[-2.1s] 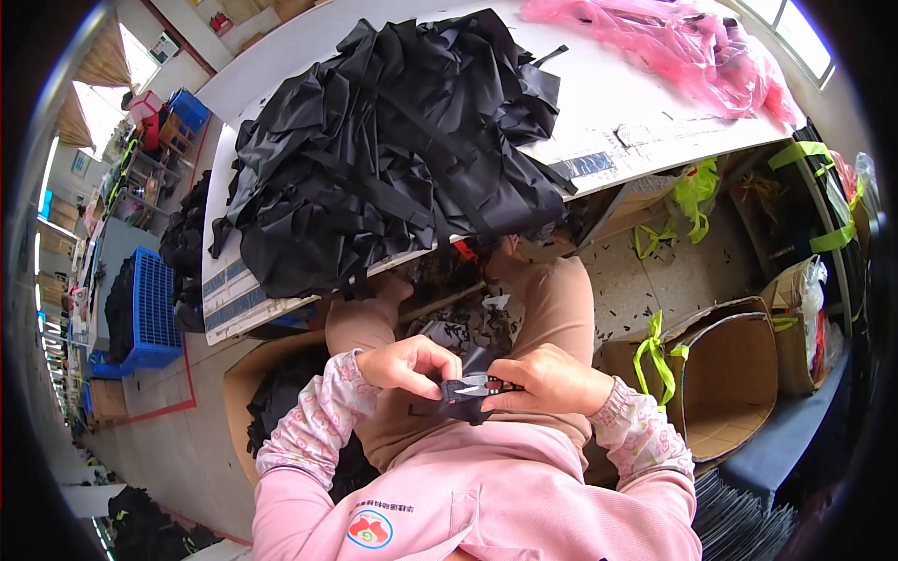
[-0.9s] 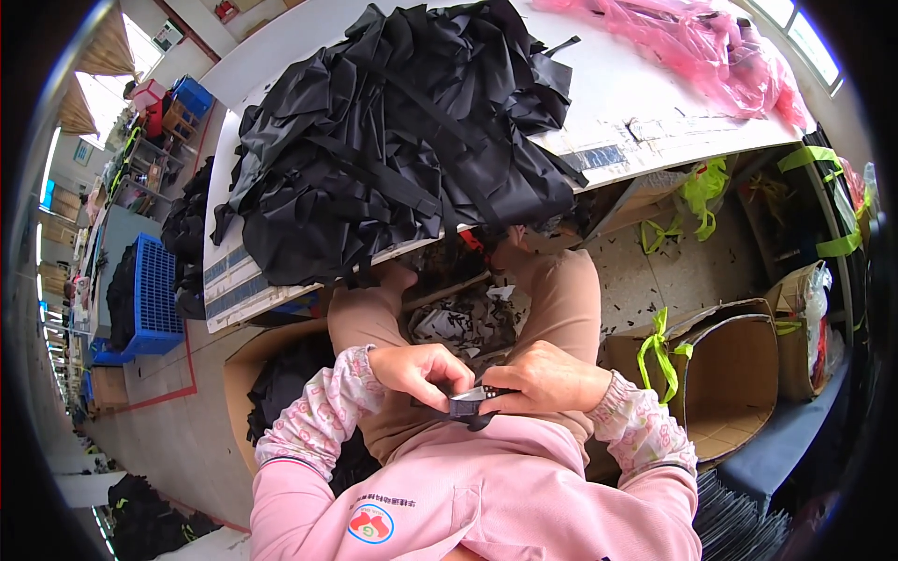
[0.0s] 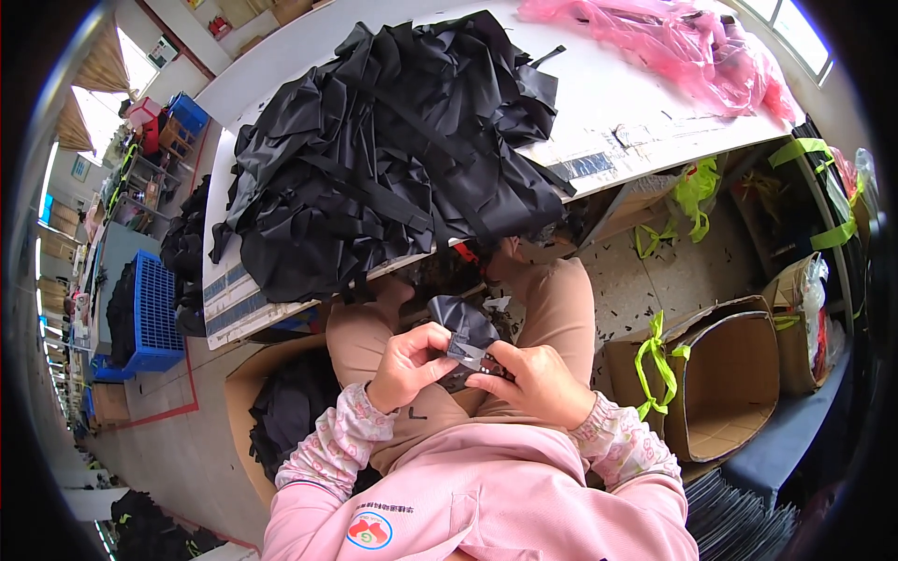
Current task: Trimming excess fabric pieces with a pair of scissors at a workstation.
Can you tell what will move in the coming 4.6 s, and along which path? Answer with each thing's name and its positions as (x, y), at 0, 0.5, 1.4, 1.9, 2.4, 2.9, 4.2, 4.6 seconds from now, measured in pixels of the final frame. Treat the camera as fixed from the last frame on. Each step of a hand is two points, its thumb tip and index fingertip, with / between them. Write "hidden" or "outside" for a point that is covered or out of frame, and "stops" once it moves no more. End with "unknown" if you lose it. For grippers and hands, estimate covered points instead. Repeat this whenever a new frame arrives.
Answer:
small thread-snip scissors: (487, 363) (491, 355) (472, 346) (502, 349) (521, 301) (534, 314) (499, 347) (501, 346)
black fabric piece: hidden hidden (244, 182) (271, 150) (222, 202) (464, 344) (473, 331) (476, 370)
left hand: (455, 364)/(457, 355) (456, 361)/(457, 353) (275, 222)/(270, 213) (255, 190)/(251, 188) (250, 281)/(263, 258) (451, 383)/(447, 372) (450, 353)/(445, 334) (446, 340)/(449, 336)
right hand: (476, 385)/(497, 368) (480, 374)/(510, 366) (463, 366)/(484, 349) (490, 363)/(510, 353) (505, 312)/(507, 300) (493, 351)/(488, 304) (486, 350)/(485, 335) (478, 354)/(481, 341)

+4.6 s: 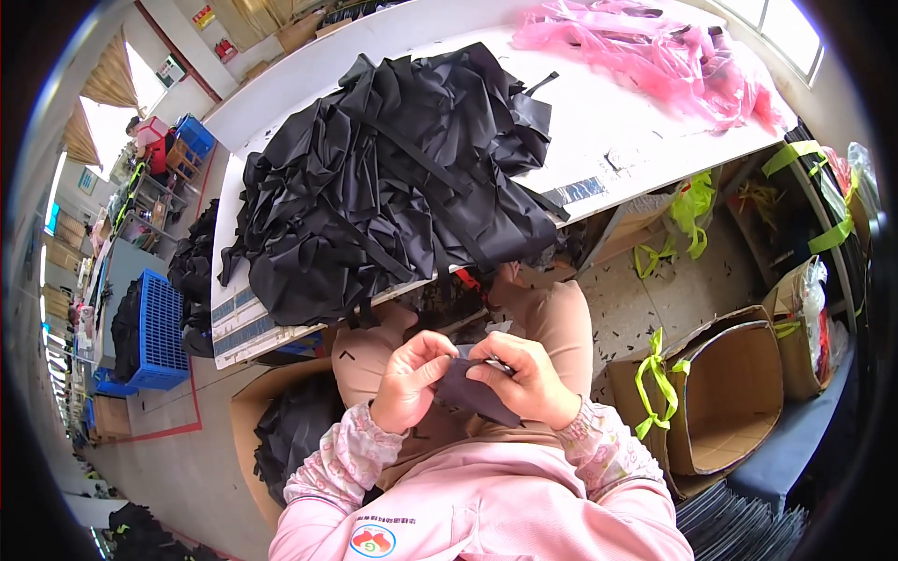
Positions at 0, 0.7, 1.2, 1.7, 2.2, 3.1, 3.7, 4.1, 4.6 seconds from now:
small thread-snip scissors: (497, 366) (504, 348) (497, 330) (459, 378) (462, 376) (476, 378) (477, 386) (480, 397) (480, 399)
black fabric piece: (471, 387) (464, 397) (450, 365) (422, 328) (426, 329) (455, 359) (460, 374) (455, 405) (455, 413)
left hand: (445, 361)/(448, 358) (452, 393)/(455, 381) (448, 379)/(449, 371) (435, 369)/(435, 358) (443, 375)/(440, 364) (441, 389)/(442, 381) (444, 403)/(445, 398) (429, 408)/(434, 405) (426, 409)/(432, 406)
right hand: (475, 374)/(478, 361) (470, 373)/(471, 358) (477, 352)/(480, 336) (452, 394)/(455, 401) (448, 392)/(462, 389) (467, 397)/(485, 394) (471, 407)/(494, 396) (477, 420)/(500, 405) (478, 422)/(499, 406)

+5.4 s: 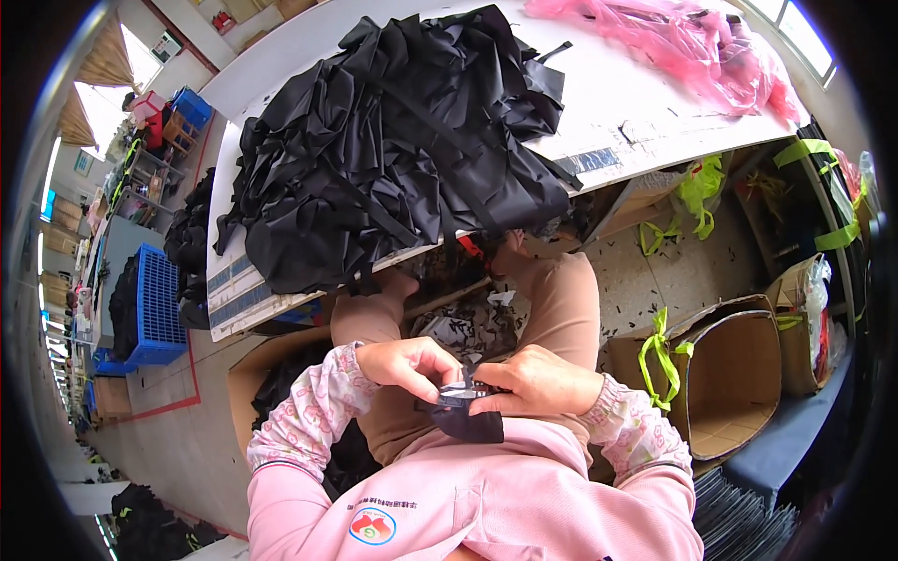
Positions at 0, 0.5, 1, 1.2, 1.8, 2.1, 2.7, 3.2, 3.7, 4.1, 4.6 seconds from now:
small thread-snip scissors: (476, 390) (495, 369) (484, 360) (483, 361) (486, 358) (482, 358) (476, 362) (513, 342) (476, 335) (515, 340) (490, 281)
black fabric piece: (463, 414) (468, 390) (465, 331) (460, 336) (437, 364) (437, 364) (444, 361) (400, 371) hidden hidden hidden
black fabric piece: hidden hidden hidden hidden hidden hidden hidden hidden hidden (314, 120) (393, 236)
left hand: (439, 405)/(437, 401) (446, 381)/(454, 377) (453, 358)/(455, 351) (454, 361)/(456, 353) (446, 359)/(438, 351) (442, 361)/(436, 352) (448, 367)/(443, 357) (347, 387)/(342, 384) (304, 217)/(300, 207) (340, 149)/(332, 148) (455, 319)/(448, 319)
right hand: (478, 411)/(492, 388) (488, 397)/(509, 379) (473, 383)/(497, 365) (472, 384)/(496, 369) (479, 377)/(508, 370) (474, 381)/(501, 370) (468, 382)/(499, 370) (498, 361)/(521, 349) (470, 356)/(492, 342) (505, 356)/(525, 348) (461, 294)/(465, 268)

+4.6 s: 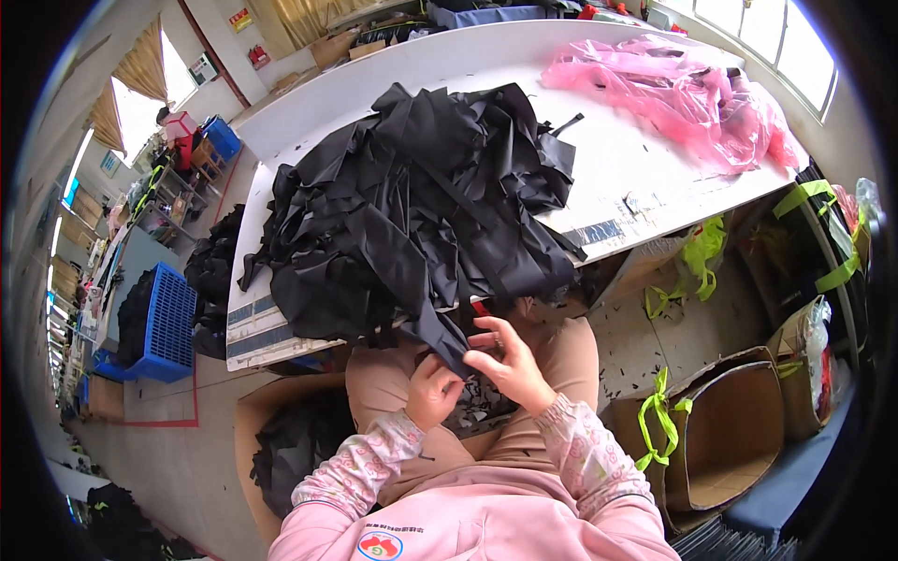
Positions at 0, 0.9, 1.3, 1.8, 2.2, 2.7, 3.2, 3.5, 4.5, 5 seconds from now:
small thread-snip scissors: (500, 344) (543, 379) (543, 373) (466, 388) (481, 381) (530, 320) (527, 364) (537, 360) (547, 328) (576, 345)
black fabric piece: (414, 297) (451, 357) (372, 352) (363, 367) (370, 383) (482, 364) (474, 350) (479, 371) (486, 367) (501, 357)
left hand: (466, 376)/(459, 376) (427, 363)/(435, 358) (386, 375)/(380, 346) (370, 394)/(360, 357) (367, 400)/(376, 374) (395, 369)/(432, 351) (463, 378)/(474, 361) (445, 374)/(455, 365) (418, 339)/(423, 332) (447, 349)/(456, 350)
right hand: (472, 354)/(478, 332) (515, 378)/(519, 377) (515, 373)/(510, 364) (458, 390)/(456, 385) (463, 386)/(456, 390) (506, 333)/(503, 324) (499, 376)/(494, 362) (505, 372)/(502, 359) (520, 334)/(526, 331) (566, 336)/(558, 336)

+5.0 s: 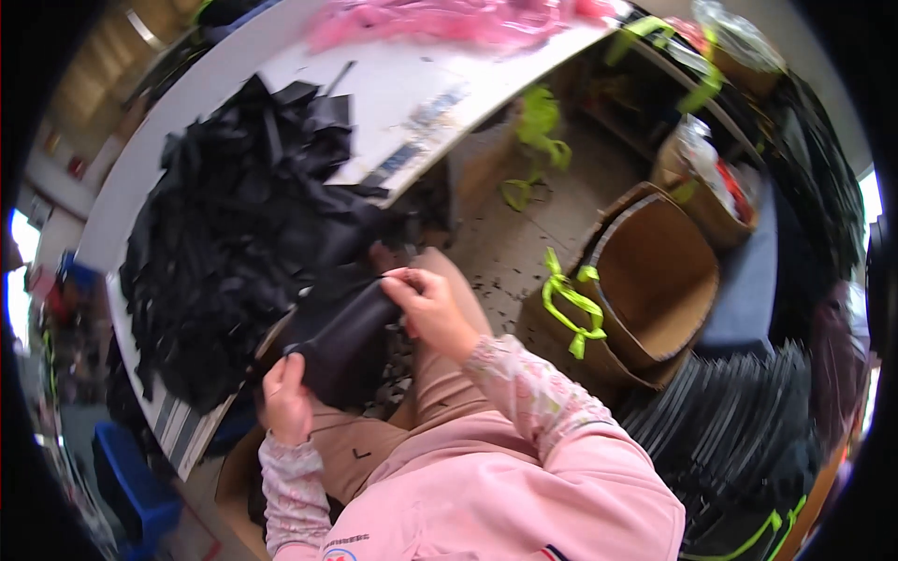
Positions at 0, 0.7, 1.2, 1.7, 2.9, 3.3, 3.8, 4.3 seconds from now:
small thread-snip scissors: (404, 285) (346, 353) (349, 357) (342, 356) (340, 339) (335, 391) stops
black fabric piece: (341, 337) (332, 362) (329, 356) (340, 390) (317, 382) (301, 373) (309, 372) (313, 374)
left hand: (293, 357)/(303, 353) (320, 382)/(313, 374) (316, 386)/(310, 374) (324, 395)/(320, 377) (314, 390)/(306, 386) (313, 393)/(306, 388) (328, 395)/(316, 391) (334, 400)/(324, 394)
right hand: (387, 282)/(383, 286) (333, 376)/(338, 358) (338, 380)/(339, 363) (338, 386)/(343, 369) (339, 364)/(343, 346) (330, 406)/(348, 412) (329, 410)/(343, 393) (330, 408)/(345, 394)

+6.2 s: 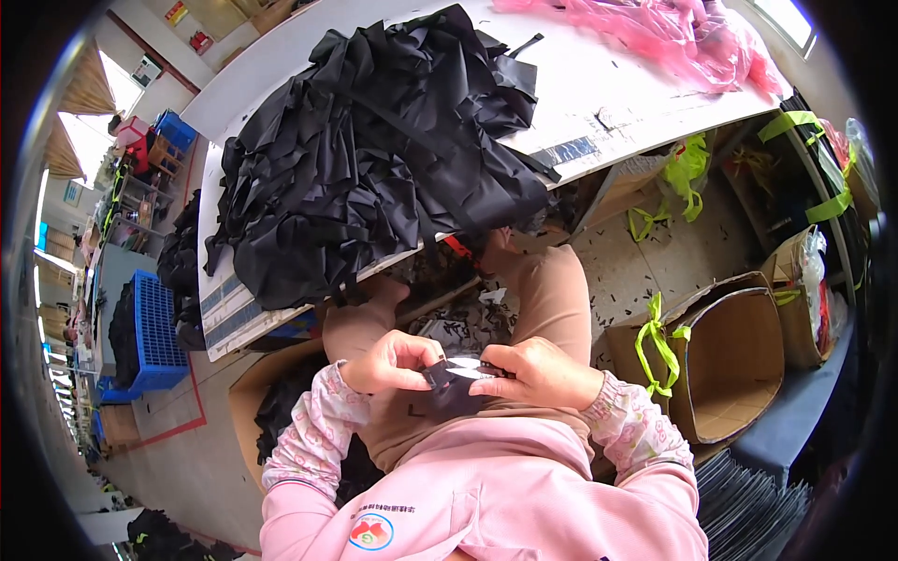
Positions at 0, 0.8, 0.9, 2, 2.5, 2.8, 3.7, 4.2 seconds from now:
small thread-snip scissors: (481, 369) (468, 390) (468, 391) (474, 354) (472, 354) (469, 354) (484, 313) (498, 345)
black fabric piece: (452, 386) (449, 409) (449, 409) (454, 345) (453, 341) (451, 344) (320, 435) hidden
left hand: (429, 389)/(436, 381) (432, 407)/(440, 404) (432, 406)/(442, 404) (443, 354)/(449, 344) (440, 354)/(447, 345) (445, 356)/(449, 347) (324, 402)/(321, 406) (317, 144)/(294, 126)
right hand: (478, 393)/(503, 376) (471, 410)/(493, 389) (470, 411)/(492, 390) (464, 377)/(488, 361) (461, 375)/(484, 357) (459, 372)/(488, 360) (475, 331)/(489, 311) (487, 355)/(497, 342)

